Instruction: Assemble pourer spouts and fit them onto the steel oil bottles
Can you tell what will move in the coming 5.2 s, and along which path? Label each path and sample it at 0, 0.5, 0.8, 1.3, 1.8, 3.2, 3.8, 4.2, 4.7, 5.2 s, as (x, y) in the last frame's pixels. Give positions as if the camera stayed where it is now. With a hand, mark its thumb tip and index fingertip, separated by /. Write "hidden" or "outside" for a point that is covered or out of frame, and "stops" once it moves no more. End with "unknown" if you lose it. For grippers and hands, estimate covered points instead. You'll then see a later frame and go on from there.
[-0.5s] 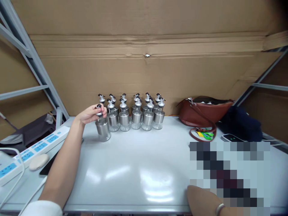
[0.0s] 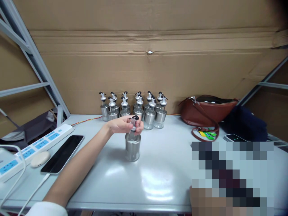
steel and glass oil bottle: (133, 146) (137, 149) (139, 151) (140, 154) (138, 154) (133, 150) (102, 119) stops
steel pourer spout: (134, 124) (138, 127) (140, 129) (142, 129) (140, 130) (144, 121) (154, 120) (148, 121) (133, 123) (129, 136)
black spout lever: (135, 118) (138, 120) (140, 123) (141, 123) (139, 124) hidden hidden hidden hidden (131, 130)
black rubber stopper: hidden hidden hidden hidden hidden (144, 126) (153, 126) (147, 127) (131, 128) (127, 141)
left hand: (132, 127)/(133, 126) (141, 139)/(146, 130) (146, 140)/(149, 132) (147, 136)/(146, 136) (147, 136)/(143, 141) (147, 132)/(141, 131) (104, 98)/(101, 103) (105, 101)/(102, 104) (99, 99)/(98, 99) (128, 127)/(131, 142)

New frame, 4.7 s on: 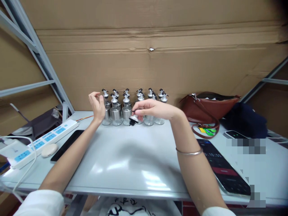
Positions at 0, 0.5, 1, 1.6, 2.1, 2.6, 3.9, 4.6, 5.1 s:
steel pourer spout: (134, 118) (130, 131) (131, 135) (128, 141) (129, 145) (129, 142) (139, 161) (132, 141) (131, 135)
black spout lever: hidden (133, 125) (133, 129) (131, 132) (130, 137) (131, 135) (125, 139) (134, 137) (141, 136)
small black spout cap: hidden hidden hidden hidden hidden hidden (146, 156) (135, 134) (136, 132)
black rubber stopper: (132, 122) (128, 135) (130, 139) (128, 146) (128, 150) (128, 146) hidden (130, 144) (129, 139)
left hand: (102, 96)/(101, 96) (129, 122)/(132, 137) (129, 130)/(134, 140) (139, 148)/(132, 146) (140, 153)/(130, 152) (136, 148)/(133, 148) (145, 167)/(140, 167) (140, 146)/(133, 139) (131, 130)/(132, 137)
right hand: (133, 115)/(133, 117) (130, 127)/(129, 127) (130, 134)/(132, 128) (127, 140)/(131, 132) (126, 143)/(135, 138) (128, 138)/(134, 136) (134, 136)/(130, 136) (142, 139)/(140, 142) (140, 131)/(140, 135)

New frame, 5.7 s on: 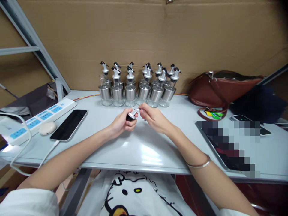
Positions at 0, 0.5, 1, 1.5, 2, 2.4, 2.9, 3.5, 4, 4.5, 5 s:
steel pourer spout: (133, 115) (138, 121) (134, 115) (137, 125) (137, 125) (138, 124) (137, 122) (138, 119) (141, 115) (136, 112) (134, 114)
black rubber stopper: (130, 118) (134, 124) hidden hidden hidden hidden hidden hidden (136, 115) (131, 111) (129, 112)
left hand: (133, 110)/(136, 118) (141, 113)/(139, 120) (136, 115)/(133, 115) (139, 126)/(135, 127) (139, 127)/(135, 128) (139, 126)/(137, 126) (139, 123)/(137, 123) (140, 122)/(138, 120) (139, 121)/(138, 109) (131, 114)/(132, 108) (131, 104)/(126, 115)
right hand: (140, 110)/(140, 114) (140, 111)/(142, 121) (150, 111)/(151, 115) (148, 114)/(145, 116) (148, 112)/(146, 113) (148, 111)/(145, 112) (155, 126)/(154, 127) (137, 120)/(144, 125) (142, 108)/(148, 120) (136, 111)/(138, 119) (134, 116)/(138, 117)

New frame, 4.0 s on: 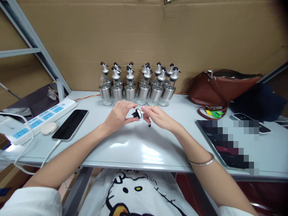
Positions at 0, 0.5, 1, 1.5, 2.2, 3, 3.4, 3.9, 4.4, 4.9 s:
steel pourer spout: (140, 113) (135, 110) (133, 112) (137, 110) (135, 108) (138, 101) (134, 107) (125, 123) (122, 123) (122, 123)
black rubber stopper: (135, 114) (130, 110) (129, 111) (131, 110) (122, 100) (126, 113) stops
left hand: (139, 120)/(137, 108) (131, 113)/(131, 107) (131, 103)/(126, 114) (131, 105)/(125, 114) (120, 95)/(122, 102) (123, 112)/(128, 111) (132, 112)/(135, 102) (124, 124)/(123, 125) (130, 117)/(127, 116) (116, 83)/(109, 72)
right hand: (141, 108)/(148, 119) (136, 110)/(137, 118) (134, 115)/(138, 116) (137, 105)/(143, 119) (137, 110)/(137, 112) (143, 106)/(138, 97) (139, 111)/(136, 108) (139, 110)/(135, 111) (140, 109)/(136, 108) (142, 107)/(137, 108)

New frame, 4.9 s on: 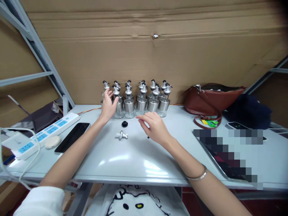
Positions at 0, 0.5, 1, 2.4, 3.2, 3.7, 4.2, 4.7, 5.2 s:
steel and glass oil bottle: (119, 107) (118, 104) (142, 148) (142, 145) (119, 104) (119, 107) stops
steel pourer spout: (116, 91) (114, 83) (145, 125) (149, 138) (153, 111) (150, 111) (150, 111) (136, 128) (140, 139)
black spout lever: (115, 87) (113, 76) (146, 118) (160, 134) hidden hidden hidden (139, 121) (142, 121)
left hand: (117, 98)/(111, 89) (120, 90)/(114, 81) (149, 135)/(146, 122) (148, 147)/(152, 134) (118, 81)/(120, 86) (120, 92)/(119, 94) (129, 103)/(124, 97) (141, 130)/(137, 131) (150, 144)/(145, 148)
right hand: (140, 120)/(136, 120) (146, 117)/(140, 114) (152, 126)/(141, 118) (152, 151)/(145, 132) (154, 105)/(150, 109) (152, 105)/(147, 109) (151, 106)/(146, 109) (136, 125)/(134, 121) (139, 132)/(144, 137)

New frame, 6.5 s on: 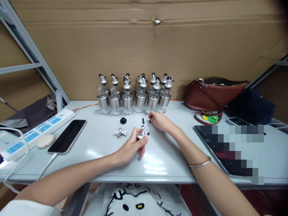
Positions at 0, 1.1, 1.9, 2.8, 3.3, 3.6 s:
black spout lever: (150, 119) (143, 124) (145, 123) stops
small black spout cap: (143, 127) (143, 127) (143, 128) hidden hidden (150, 130)
right hand: (154, 119)/(148, 118) (144, 123)/(142, 123) (144, 120)/(143, 123) (143, 124)/(150, 132) (148, 126)/(146, 128) (153, 130)/(149, 132)

